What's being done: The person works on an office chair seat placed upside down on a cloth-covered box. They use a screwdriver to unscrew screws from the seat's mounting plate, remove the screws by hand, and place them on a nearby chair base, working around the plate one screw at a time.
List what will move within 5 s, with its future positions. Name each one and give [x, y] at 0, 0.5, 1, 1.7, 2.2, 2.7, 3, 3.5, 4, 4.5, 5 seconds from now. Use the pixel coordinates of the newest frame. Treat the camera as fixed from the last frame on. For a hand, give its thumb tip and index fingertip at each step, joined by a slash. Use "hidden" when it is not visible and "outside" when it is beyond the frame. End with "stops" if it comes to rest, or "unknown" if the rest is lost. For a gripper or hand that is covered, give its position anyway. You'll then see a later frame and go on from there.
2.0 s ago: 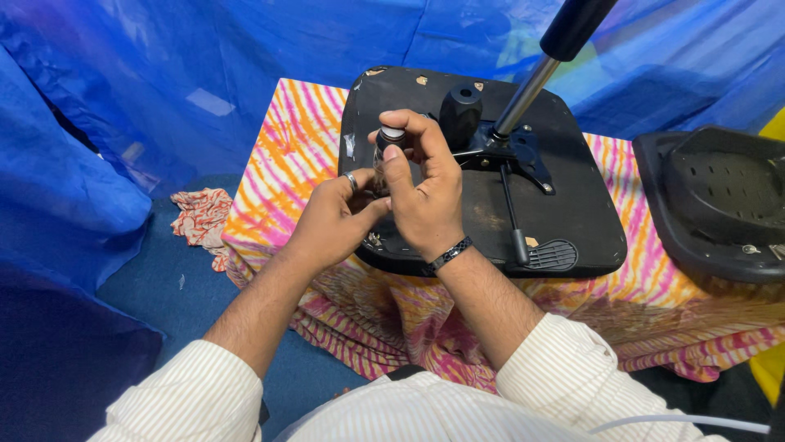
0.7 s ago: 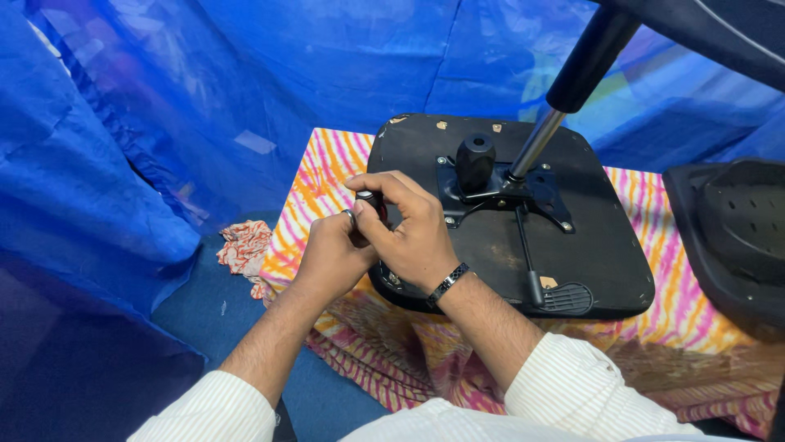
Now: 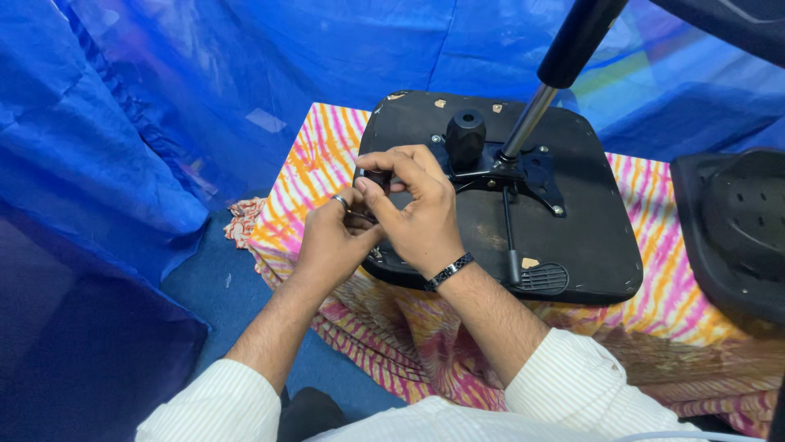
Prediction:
screwdriver with clear patterned handle: [367, 199] [370, 188] [377, 189] [379, 192] [385, 190] [371, 196] [370, 200] [382, 199] [385, 195] [303, 174] [302, 186]
left hand: [385, 222]/[373, 211] [390, 212]/[372, 203] [385, 217]/[375, 203] [390, 223]/[383, 210] [389, 219]/[387, 197] [388, 230]/[389, 211] [383, 225]/[376, 207] [390, 227]/[387, 209] [392, 227]/[382, 214] [331, 189]/[329, 174] [323, 199]/[325, 184]
right hand: [368, 183]/[364, 161] [374, 171]/[370, 148] [362, 174]/[366, 151] [388, 158]/[380, 147] [389, 165]/[389, 147] [369, 178]/[372, 155] [354, 191]/[356, 163] [369, 189]/[369, 150] [370, 192]/[377, 128] [385, 236]/[404, 238] [372, 264]/[389, 243]

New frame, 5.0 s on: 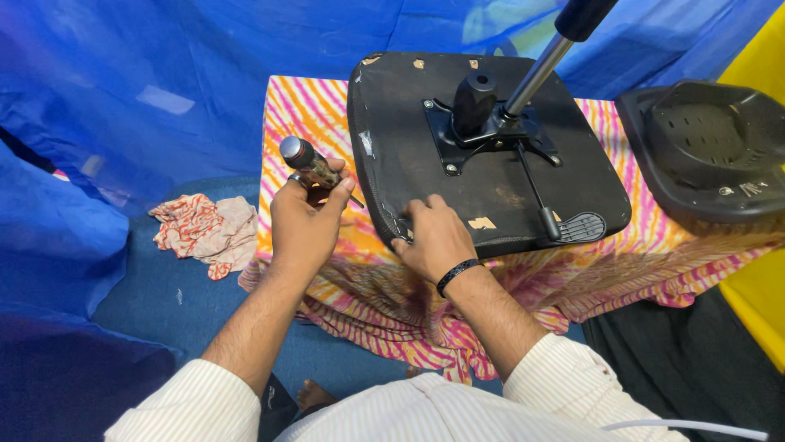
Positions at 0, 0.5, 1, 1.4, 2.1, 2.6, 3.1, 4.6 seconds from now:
screwdriver with clear patterned handle: [319, 173] [321, 170] [320, 169] [339, 171] [362, 174] [372, 176] [386, 184] [689, 177]
small metal screw: [413, 233] [409, 231] [406, 229] [404, 227] [399, 224] [410, 227] [414, 230] [714, 204]
left hand: [348, 183]/[343, 166] [346, 181]/[343, 163] [344, 182]/[343, 166] [363, 187]/[362, 171] [383, 184]/[376, 171] [390, 189]/[387, 179] [398, 201]/[400, 193] [722, 181]/[694, 200]
right hand: [399, 241]/[410, 218] [402, 247]/[389, 229] [429, 241]/[417, 239] [409, 236]/[431, 227] [406, 235]/[429, 232] [432, 239]/[425, 241] [425, 221]/[420, 224] [698, 208]/[695, 208]

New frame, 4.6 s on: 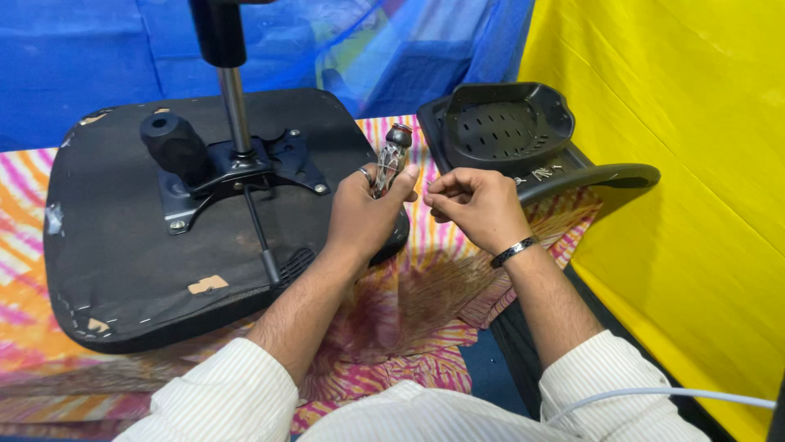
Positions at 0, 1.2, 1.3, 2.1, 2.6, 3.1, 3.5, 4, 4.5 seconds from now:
screwdriver with clear patterned handle: [386, 172] [372, 168] [364, 176] [247, 175] [209, 194] [280, 239] [256, 200] [117, 170] [108, 173]
black office chair seat with gas lift column: [221, 211] [221, 211] [221, 211] [221, 211] [221, 211] [143, 222] [76, 238] stops
left hand: [413, 169]/[408, 193] [359, 187]/[383, 187] [352, 199]/[372, 185] [199, 238]/[223, 221] [6, 242]/outside [82, 247]/outside [148, 261]/[123, 233] [157, 261]/[148, 234] [155, 252]/[154, 232]
right hand: [431, 196]/[433, 195] [412, 159]/[421, 154] [391, 149]/[390, 143] [239, 151]/[269, 112] [163, 157]/[185, 140] [244, 256]/[287, 235] [213, 199]/[235, 175] [102, 147]/[113, 110] [92, 162]/[101, 120]

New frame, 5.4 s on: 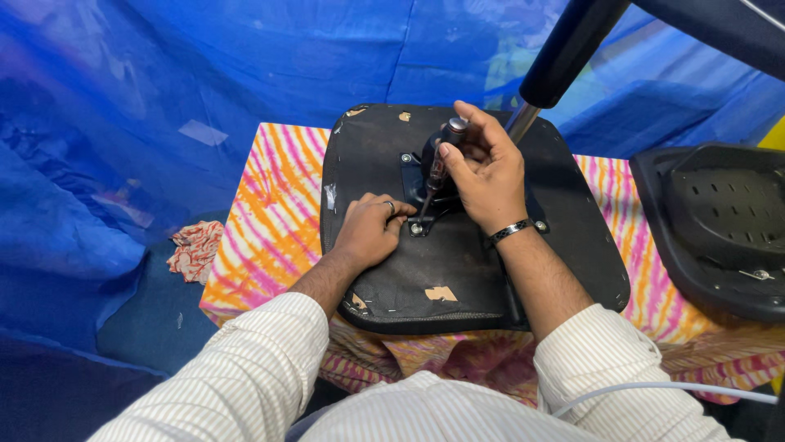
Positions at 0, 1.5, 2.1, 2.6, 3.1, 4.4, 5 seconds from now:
left hand: [401, 219]/[413, 212] [425, 183]/[429, 149] [441, 186]/[434, 161] [435, 195]/[435, 178] [427, 179]/[418, 180] [432, 194]/[429, 169] [429, 201]/[419, 183]
right hand: [446, 149]/[456, 109] [441, 158]/[433, 126] [446, 148]/[439, 117] [434, 159]/[432, 126] [424, 161]/[431, 137] [448, 148]/[444, 130] [434, 157]/[440, 129]

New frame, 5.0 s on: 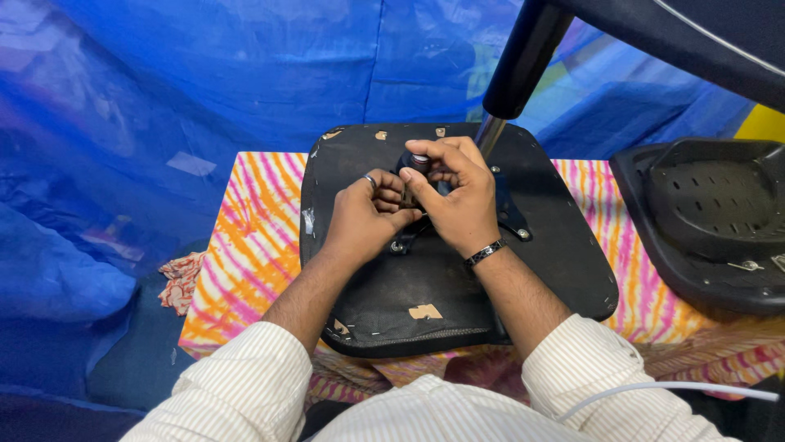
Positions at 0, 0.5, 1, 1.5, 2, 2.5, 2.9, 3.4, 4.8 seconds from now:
left hand: [411, 214]/[400, 195] [417, 210]/[403, 195] [417, 214]/[404, 198] [420, 209]/[396, 199] [414, 205]/[391, 201] [419, 210]/[403, 179] [419, 204]/[408, 161] [420, 202]/[401, 169] [417, 186]/[401, 171]
right hand: [408, 171]/[410, 142] [410, 178]/[414, 156] [406, 184]/[412, 153] [401, 184]/[403, 155] [398, 184]/[402, 157] [430, 176]/[411, 146] [411, 171]/[420, 128] [410, 163]/[408, 136] [405, 174]/[412, 148]

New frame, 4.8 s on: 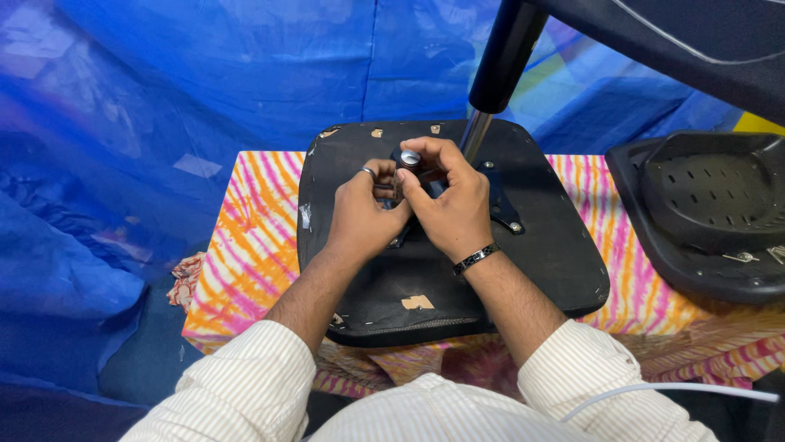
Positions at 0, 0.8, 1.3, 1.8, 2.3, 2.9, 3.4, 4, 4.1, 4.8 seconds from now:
left hand: [415, 185]/[399, 170] [408, 194]/[403, 175] [407, 197]/[406, 159] [412, 184]/[395, 172] [408, 179]/[394, 182] [400, 178]/[384, 173] [406, 200]/[400, 188] [403, 205]/[398, 180] [400, 207]/[397, 181] [410, 197]/[392, 178]
right hand: [402, 173]/[409, 147] [405, 175]/[405, 143] [408, 173]/[408, 142] [401, 170]/[402, 148] [396, 176]/[405, 165] [388, 177]/[391, 156] [387, 171]/[394, 146] [397, 167]/[399, 140] [396, 163]/[397, 136] [395, 163]/[394, 143]

